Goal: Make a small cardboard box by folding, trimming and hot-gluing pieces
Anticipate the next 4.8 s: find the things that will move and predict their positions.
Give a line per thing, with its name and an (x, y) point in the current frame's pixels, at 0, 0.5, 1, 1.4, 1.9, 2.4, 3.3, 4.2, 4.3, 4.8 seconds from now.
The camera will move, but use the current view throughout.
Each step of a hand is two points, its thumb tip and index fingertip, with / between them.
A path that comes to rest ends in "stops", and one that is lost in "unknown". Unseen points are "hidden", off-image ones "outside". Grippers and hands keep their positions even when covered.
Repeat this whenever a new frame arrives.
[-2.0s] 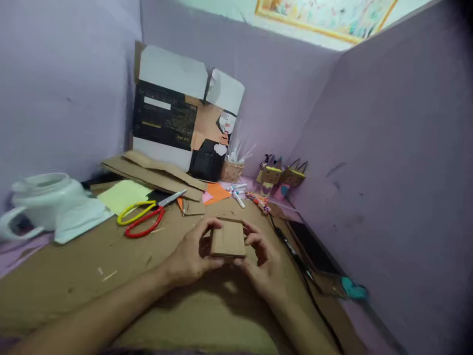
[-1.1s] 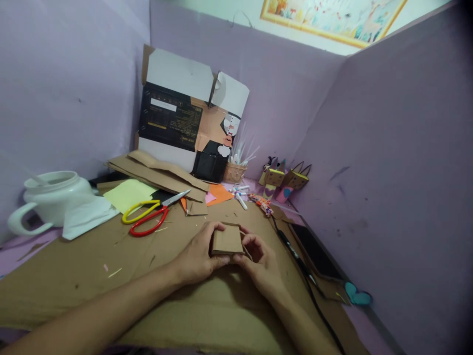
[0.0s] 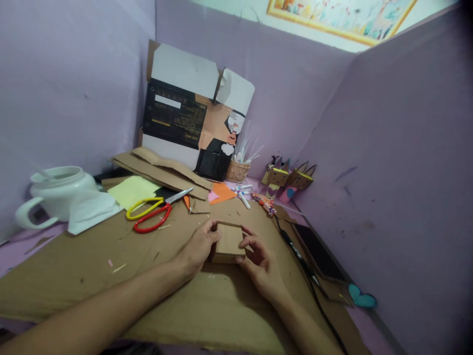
folded cardboard strip with side flaps: (231, 241) (231, 239) (232, 240) (233, 243) (237, 246) (236, 245) (229, 243) (234, 247) (234, 248) (234, 253)
folded cardboard strip with black patch: (226, 258) (228, 257) (229, 257) (231, 260) (234, 268) (234, 267) (230, 259) (227, 268) (227, 268) (226, 275)
right hand: (237, 257)/(242, 251) (239, 254)/(244, 253) (239, 256)/(244, 253) (239, 260)/(244, 259) (243, 268)/(247, 264) (241, 266)/(251, 252) (254, 247)/(243, 226) (250, 245)/(239, 224) (250, 249)/(238, 225) (247, 270)/(241, 228)

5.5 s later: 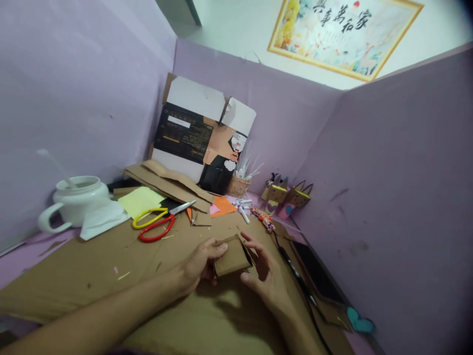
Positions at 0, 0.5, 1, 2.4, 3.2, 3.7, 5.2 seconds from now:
folded cardboard strip with side flaps: (231, 255) (225, 244) (230, 243) (234, 257) (235, 261) (238, 263) (235, 256)
folded cardboard strip with black patch: (234, 274) (228, 255) (232, 261) (234, 280) (232, 280) (235, 285) (232, 274)
left hand: (230, 246)/(231, 246) (225, 238)/(219, 237) (231, 254)/(224, 239) (234, 277)/(231, 242) (238, 280)/(233, 248) (227, 276)/(234, 249) (211, 264)/(231, 250)
right hand: (243, 276)/(244, 247) (254, 252)/(252, 253) (229, 266)/(227, 271) (246, 260)/(240, 243) (242, 281)/(242, 271) (246, 285)/(249, 274) (294, 257)/(294, 259)

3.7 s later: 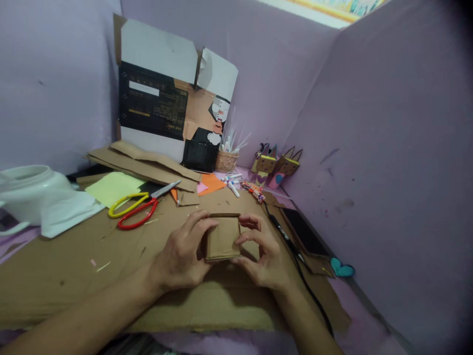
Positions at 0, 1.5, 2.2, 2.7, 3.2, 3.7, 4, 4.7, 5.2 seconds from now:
folded cardboard strip with side flaps: (224, 238) (222, 231) (220, 230) (220, 231) (219, 227) (212, 219) (213, 220) (219, 221) (213, 218)
folded cardboard strip with black patch: (222, 259) (220, 249) (218, 248) (219, 248) (218, 245) (212, 236) (213, 237) (212, 201) (211, 235)
floral-patterned hot glue gun: (255, 191) (255, 191) (255, 191) (256, 190) (258, 169) (268, 222) (256, 240) (235, 253) (272, 220)
left hand: (214, 251)/(218, 225) (198, 242)/(217, 226) (200, 238)/(214, 223) (198, 238)/(215, 223) (197, 235)/(211, 218) (194, 232)/(206, 210) (190, 234)/(206, 207) (191, 232)/(211, 210) (203, 233)/(203, 200)
right hand: (233, 257)/(236, 246) (283, 223)/(284, 225) (283, 219)/(284, 223) (264, 189)/(266, 186) (248, 174)/(249, 172) (257, 238)/(256, 245) (247, 258)/(246, 262) (231, 266)/(227, 257) (257, 235)/(256, 228)

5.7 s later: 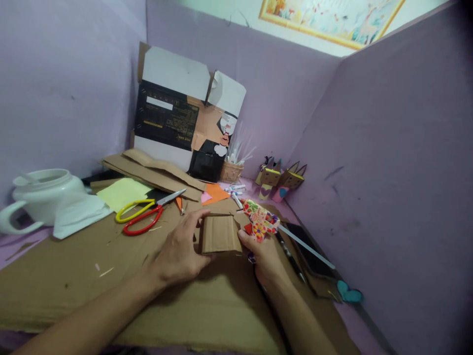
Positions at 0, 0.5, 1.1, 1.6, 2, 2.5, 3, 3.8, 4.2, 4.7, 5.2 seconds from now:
folded cardboard strip with side flaps: (220, 234) (222, 234) (226, 234) (222, 244) (221, 248) (222, 250) (217, 242) (215, 238) (216, 240) (212, 244) (216, 237)
folded cardboard strip with black patch: (220, 252) (225, 257) (229, 257) (223, 272) (225, 271) (224, 271) (215, 262) (222, 260) (221, 264) (223, 278) (219, 280)
floral-patterned hot glue gun: (259, 220) (258, 219) (258, 222) (252, 224) (250, 225) (253, 227) (258, 228) (261, 246) (256, 248) (286, 250) (271, 276)
left hand: (214, 251)/(210, 213) (222, 258)/(210, 214) (219, 258)/(215, 212) (212, 283)/(223, 220) (215, 282)/(219, 228) (212, 276)/(223, 226) (213, 266)/(217, 218) (215, 270)/(219, 262) (213, 264)/(213, 272) (217, 292)/(210, 290) (208, 280)/(212, 288)
right hand: (239, 232)/(243, 226) (239, 231)/(235, 225) (241, 229)/(235, 229) (236, 237)/(227, 230) (233, 234)/(227, 237) (232, 236)/(238, 236) (237, 237)/(242, 240) (232, 267)/(235, 248) (231, 266)/(234, 263) (255, 260)/(261, 271) (257, 293)/(260, 307)

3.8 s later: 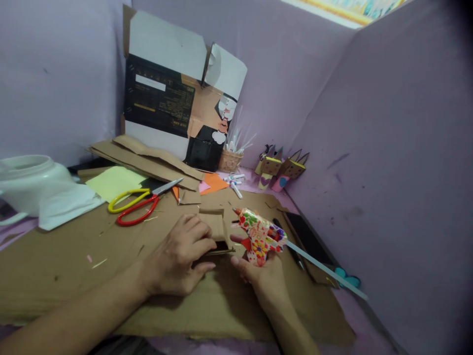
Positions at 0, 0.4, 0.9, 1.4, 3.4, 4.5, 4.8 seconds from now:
folded cardboard strip with black patch: (220, 249) (219, 253) (221, 267) (216, 269) (214, 264) stops
floral-patterned hot glue gun: (260, 235) (255, 237) (287, 239) (271, 265) (246, 295) (267, 298) (275, 281)
left hand: (212, 260)/(216, 252) (210, 254)/(210, 261) (215, 282)/(207, 279) (206, 269)/(210, 277) (202, 273)/(216, 270) stops
right hand: (230, 256)/(234, 238) (229, 256)/(232, 253) (254, 249)/(260, 259) (256, 281)/(259, 294) (246, 326)/(242, 303) (265, 322)/(257, 299) (270, 300)/(267, 288)

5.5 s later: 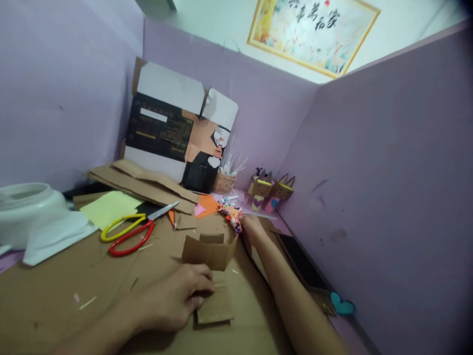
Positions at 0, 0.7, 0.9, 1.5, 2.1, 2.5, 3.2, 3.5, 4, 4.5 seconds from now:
folded cardboard strip with side flaps: (210, 253) (217, 258) (214, 258) (208, 228) (218, 270) (222, 291) (224, 290) (222, 294) (220, 298) (219, 308)
folded cardboard strip with black patch: (214, 296) (214, 296) (214, 296) (217, 288) (218, 264) stops
left hand: (200, 305)/(215, 309) (195, 261)/(207, 263) (204, 249)/(213, 240) (206, 224)/(204, 222) (217, 261)/(215, 266) (217, 278)/(217, 283) unknown
right hand: (236, 208)/(235, 206) (228, 242)/(219, 244) (222, 241)/(213, 243) (241, 312)/(220, 284) (261, 290)/(264, 284) (231, 290)/(228, 280) (239, 280)/(238, 284) (238, 283)/(237, 287) (236, 288)/(235, 291) (235, 296)/(233, 299)

